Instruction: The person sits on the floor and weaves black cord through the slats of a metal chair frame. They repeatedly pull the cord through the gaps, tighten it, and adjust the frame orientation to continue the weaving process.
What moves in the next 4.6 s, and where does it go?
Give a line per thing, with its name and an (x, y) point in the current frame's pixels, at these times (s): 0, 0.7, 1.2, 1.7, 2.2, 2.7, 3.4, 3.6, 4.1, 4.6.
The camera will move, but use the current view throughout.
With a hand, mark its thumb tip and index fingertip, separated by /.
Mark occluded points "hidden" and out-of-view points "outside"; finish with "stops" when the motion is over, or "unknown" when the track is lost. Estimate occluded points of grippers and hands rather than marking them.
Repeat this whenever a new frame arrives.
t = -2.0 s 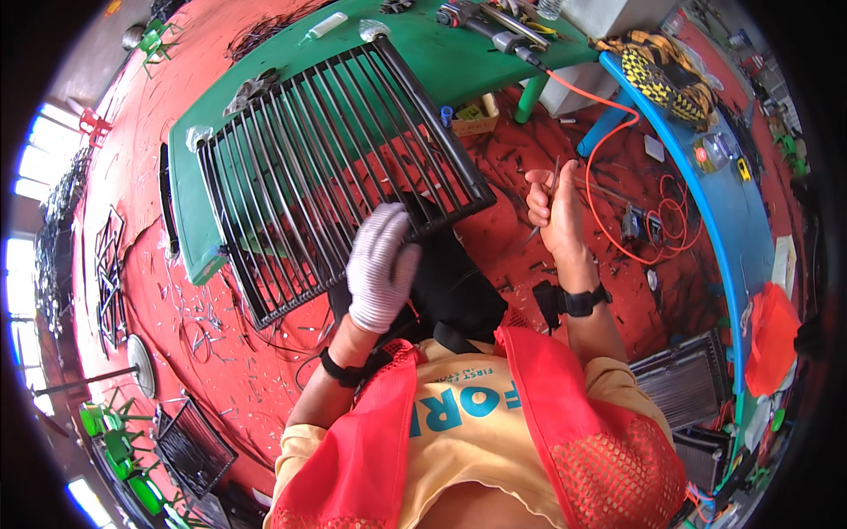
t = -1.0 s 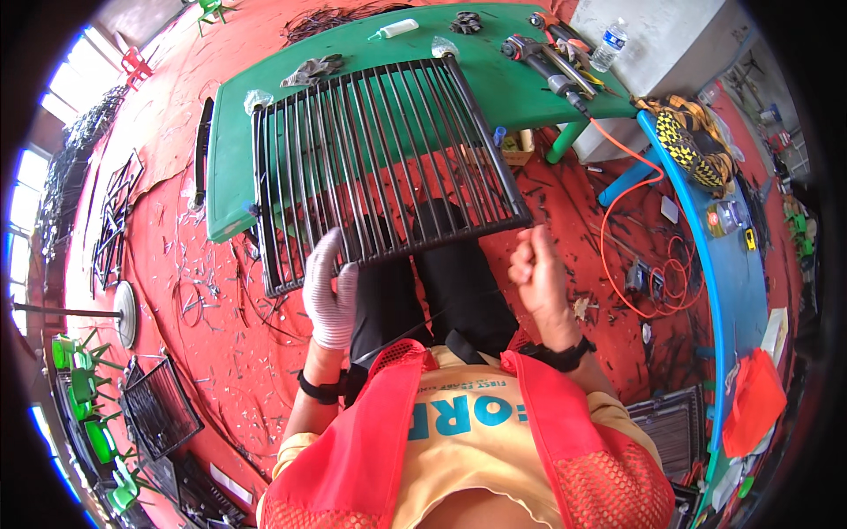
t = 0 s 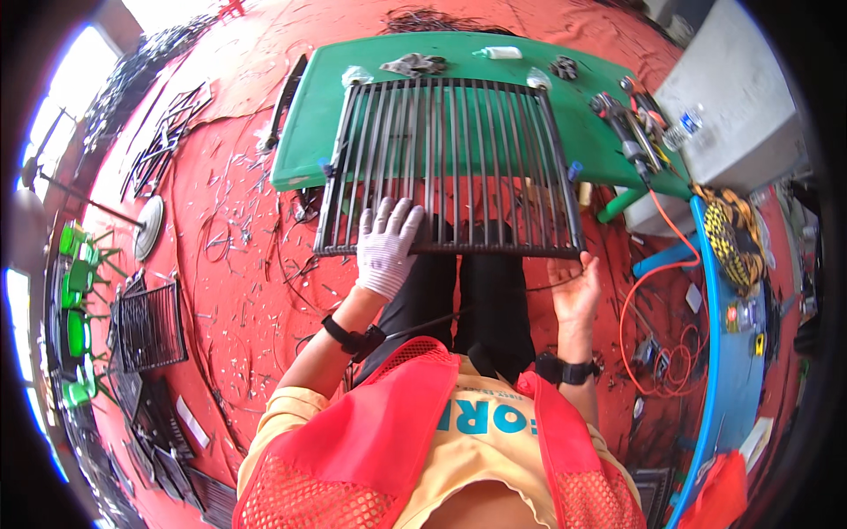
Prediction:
black slatted metal chair frame: (450, 161) (465, 164) (465, 162) (470, 158) (463, 161) (494, 133) (497, 79) (478, 82) (314, 134) (385, 176)
flat black cord strip: (490, 303) (515, 295) (519, 296) (518, 299) (504, 296) (535, 277) (506, 247) (501, 259) (425, 297) (437, 301)
left hand: (411, 253)/(418, 209) (447, 241)/(453, 213) (452, 244)/(461, 219) unknown
right hand: (599, 261)/(584, 256) (630, 249)/(616, 241) (624, 253)/(610, 246) (608, 255)/(594, 250) (595, 251)/(579, 247) (654, 232)/(633, 218) (644, 196)/(595, 184) (578, 191)/(540, 194) (470, 218)/(455, 230) (517, 224)/(500, 230)

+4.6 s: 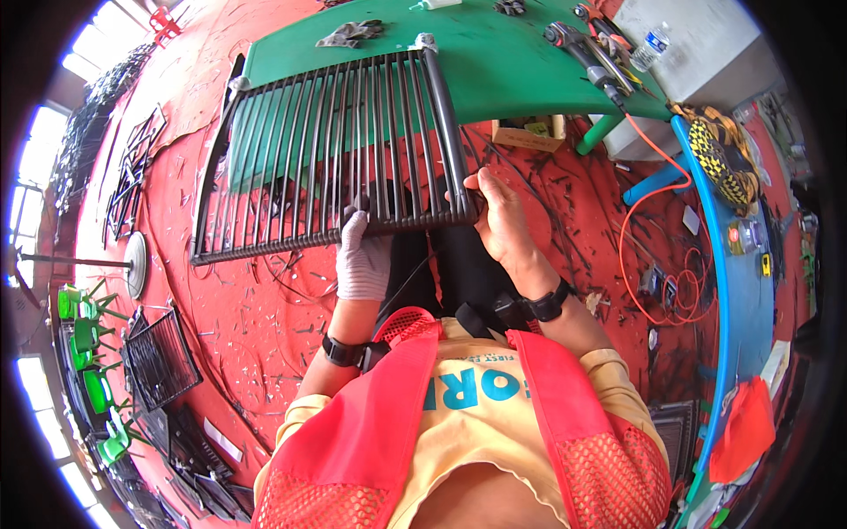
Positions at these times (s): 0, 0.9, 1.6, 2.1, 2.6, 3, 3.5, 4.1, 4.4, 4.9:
black slatted metal chair frame: (337, 152) (347, 156) (343, 153) (340, 141) (332, 137) (343, 121) (369, 131) (368, 120) (367, 120) (367, 137)
flat black cord strip: (417, 268) (433, 272) (487, 271) (491, 272) (491, 266) (468, 260) (461, 243) (454, 227) (446, 232) (441, 235)
left hand: (360, 217)/(353, 205) (358, 228)/(374, 225) (342, 218)/(362, 222) (322, 209)/(339, 218) (299, 210)/(319, 218) (319, 209)/(343, 211) (446, 268)/(453, 265) (392, 126)/(376, 109) (393, 126)/(377, 108) (428, 212)/(423, 195)
right hand: (485, 171)/(468, 182) (513, 199)/(492, 204) (533, 219)/(517, 209) (513, 237)/(499, 233) (501, 221)/(485, 226) (488, 211)/(474, 220) (507, 252)/(497, 256) (464, 241)/(468, 241) (457, 244)/(463, 243) (449, 246)/(458, 246)

